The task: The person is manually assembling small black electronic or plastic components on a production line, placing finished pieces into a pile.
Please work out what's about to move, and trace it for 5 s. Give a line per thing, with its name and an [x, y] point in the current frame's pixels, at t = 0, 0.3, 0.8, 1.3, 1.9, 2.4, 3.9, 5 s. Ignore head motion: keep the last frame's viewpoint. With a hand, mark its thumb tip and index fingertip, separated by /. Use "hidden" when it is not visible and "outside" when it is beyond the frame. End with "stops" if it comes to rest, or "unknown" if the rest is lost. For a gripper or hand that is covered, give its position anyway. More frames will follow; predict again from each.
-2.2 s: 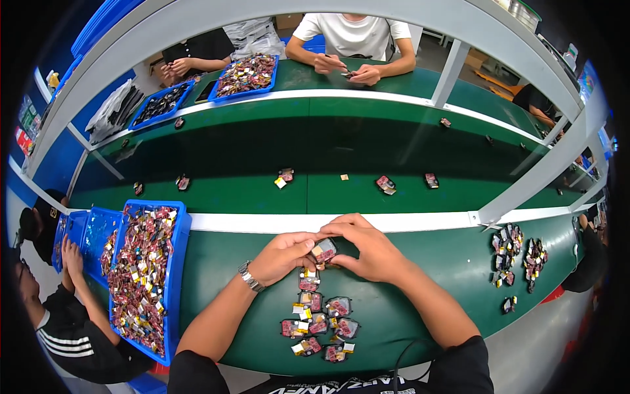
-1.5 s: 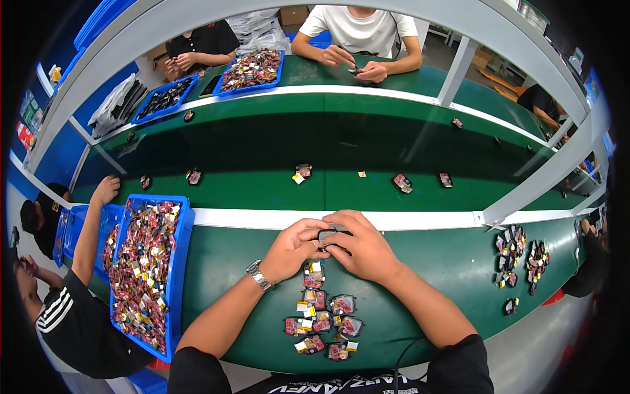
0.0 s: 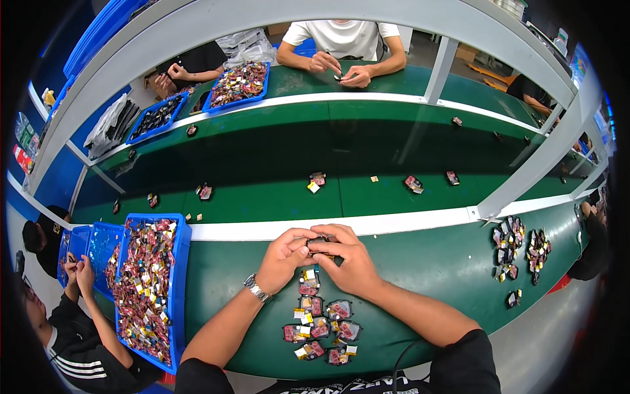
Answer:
black casing with red circuit board: [318, 244] [316, 244] [315, 245] [314, 246] [314, 248] [366, 196] [439, 184] [439, 184]
black casing with red circuit board: [317, 181] [317, 181] [317, 181] [317, 181] [317, 181] [317, 181] [307, 250] [313, 248]
left hand: [307, 248]/[314, 235] [304, 247]/[311, 234] [305, 246]/[312, 232] [307, 245]/[313, 233] [310, 243]/[314, 234] [300, 240]/[300, 223] [312, 249]/[321, 231] [314, 257]/[321, 232]
right hand: [318, 258]/[310, 247] [319, 256]/[312, 245] [321, 250]/[317, 241] [322, 250]/[318, 241] [321, 248]/[319, 238] [369, 188]/[368, 181] [326, 251]/[327, 241] [324, 253]/[323, 248]

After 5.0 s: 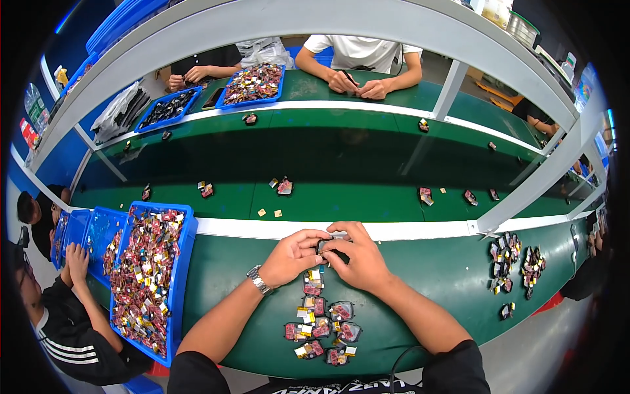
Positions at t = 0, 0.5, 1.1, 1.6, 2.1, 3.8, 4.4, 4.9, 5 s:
black casing with red circuit board: [328, 246] [334, 248] [340, 245] [344, 244] [345, 245] [331, 244] stops
left hand: [320, 258]/[327, 235] [317, 253]/[324, 239] [310, 248]/[317, 236] [307, 249]/[315, 236] [310, 249]/[315, 238] stops

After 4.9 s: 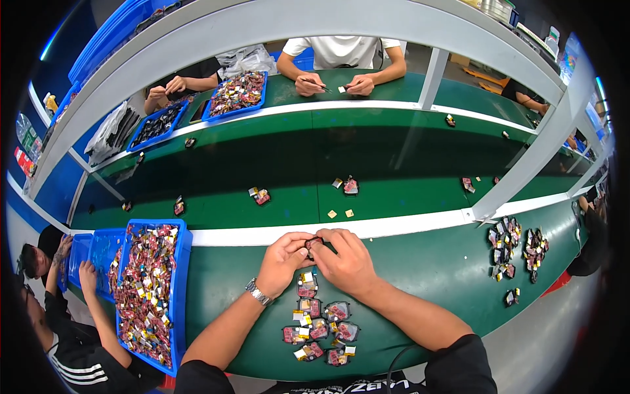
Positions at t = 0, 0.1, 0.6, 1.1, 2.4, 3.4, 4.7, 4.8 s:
black casing with red circuit board: [314, 246] [312, 245] [386, 186] [444, 181] stops
black casing with red circuit board: [350, 186] [350, 186] [350, 186] [363, 185] [311, 255] [317, 257] [323, 252] [321, 250]
left hand: [305, 250]/[310, 236] [305, 249]/[309, 236] [311, 250]/[315, 234] [308, 251]/[314, 238] [312, 259]/[322, 241] [308, 258]/[313, 247] [304, 255]/[310, 244] [302, 252]/[308, 240]
right hand: [318, 251]/[318, 244] [316, 255]/[316, 245] [383, 190]/[388, 179] [361, 194]/[376, 178] [332, 263]/[326, 254] [323, 261]/[320, 255] [318, 263]/[311, 254] [319, 262]/[312, 252]

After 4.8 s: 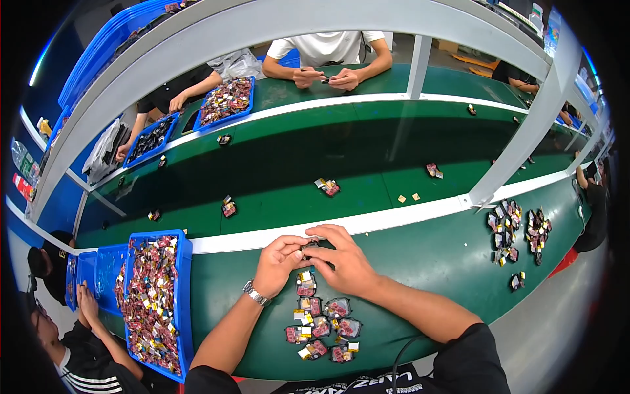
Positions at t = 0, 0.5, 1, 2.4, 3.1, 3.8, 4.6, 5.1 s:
black casing with red circuit board: [310, 249] [307, 247] [287, 247] [304, 244] [339, 191] stops
black casing with red circuit board: [330, 187] [330, 187] [330, 187] [330, 187] [370, 181] [310, 264] [299, 242] [302, 247]
left hand: [300, 252]/[304, 240] [305, 255]/[310, 244] [310, 251]/[314, 238] [313, 255]/[315, 246] [306, 251]/[311, 243] [307, 244]/[324, 241] [302, 244]/[307, 231] [304, 248]/[311, 236]
right hand: [316, 261]/[308, 252] [320, 261]/[313, 253] [324, 254]/[318, 247] [320, 254]/[319, 236] [368, 182]/[377, 165] [334, 267]/[321, 233] [318, 245]/[311, 239] [321, 255]/[318, 250]

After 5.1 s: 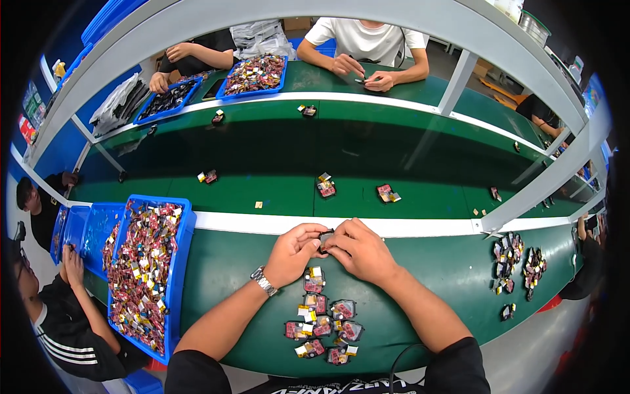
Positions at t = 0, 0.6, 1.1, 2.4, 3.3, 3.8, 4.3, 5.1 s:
black casing with red circuit board: [326, 241] [330, 244] [334, 241] [340, 241] [331, 239] [331, 237] [358, 174] [427, 183]
black casing with red circuit board: [326, 187] [326, 187] [326, 187] [326, 187] [326, 187] [326, 187] [326, 187] [342, 247]
left hand: [317, 241]/[325, 229] [318, 246]/[325, 230] [311, 243]/[318, 229] [305, 243]/[308, 233] [312, 241]/[318, 228] [310, 239]/[315, 225] [317, 236]/[320, 216] [308, 228]/[326, 233]
right hand: [334, 251]/[332, 246] [330, 253]/[328, 248] [325, 250]/[321, 241] [321, 253]/[317, 244] [326, 247]/[324, 239] [321, 245]/[321, 232] [341, 189]/[346, 178] [346, 252]/[345, 216]

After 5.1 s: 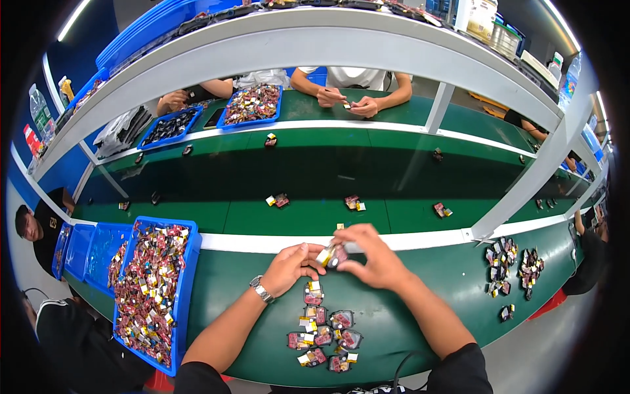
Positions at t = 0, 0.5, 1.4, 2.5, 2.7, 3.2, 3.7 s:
black casing with red circuit board: [335, 256] [319, 250] [322, 252] [328, 252] [328, 252] [326, 250] [332, 251]
left hand: [307, 247]/[323, 251] [316, 258]/[323, 239] [317, 259]/[319, 245] [312, 258]/[317, 247] stops
right hand: [342, 267]/[339, 234] [327, 259]/[326, 246] [329, 264]/[328, 259] [323, 264]/[321, 257] [322, 265]/[319, 257] stops

